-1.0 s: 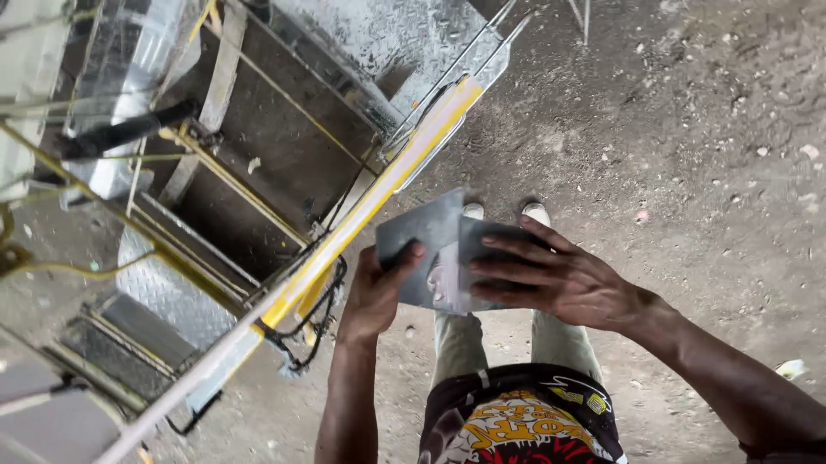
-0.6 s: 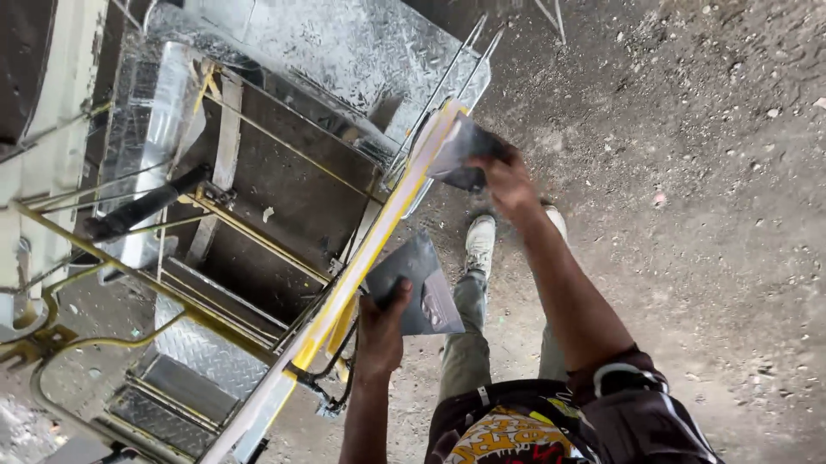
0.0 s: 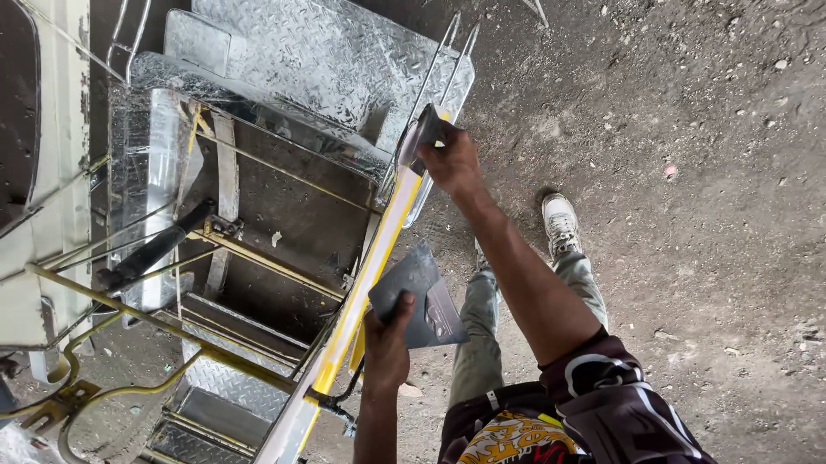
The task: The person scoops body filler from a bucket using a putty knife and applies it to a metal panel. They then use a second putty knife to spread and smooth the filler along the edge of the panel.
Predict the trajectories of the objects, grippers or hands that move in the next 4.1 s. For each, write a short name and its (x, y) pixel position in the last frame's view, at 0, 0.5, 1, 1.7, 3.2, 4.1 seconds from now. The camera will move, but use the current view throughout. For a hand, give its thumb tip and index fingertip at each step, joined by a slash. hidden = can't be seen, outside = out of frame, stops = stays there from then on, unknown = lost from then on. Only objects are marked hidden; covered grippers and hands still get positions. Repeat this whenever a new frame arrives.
wide steel scraper blade with filler blob: (418, 300) (404, 300) (396, 286) (410, 256) (379, 287) (375, 285)
dark steel putty spreader: (423, 137) (405, 156) (451, 234) (468, 274) (429, 160) (443, 168)
left hand: (407, 298)/(404, 294) (395, 300)/(393, 299) (387, 287)/(387, 278) (405, 261)/(403, 256) (364, 287)/(365, 279) (361, 288)/(357, 277)
right hand: (421, 151)/(423, 134) (404, 184)/(413, 139) (460, 259)/(445, 220) (505, 294)/(457, 283) (434, 168)/(430, 133) (445, 165)/(448, 134)

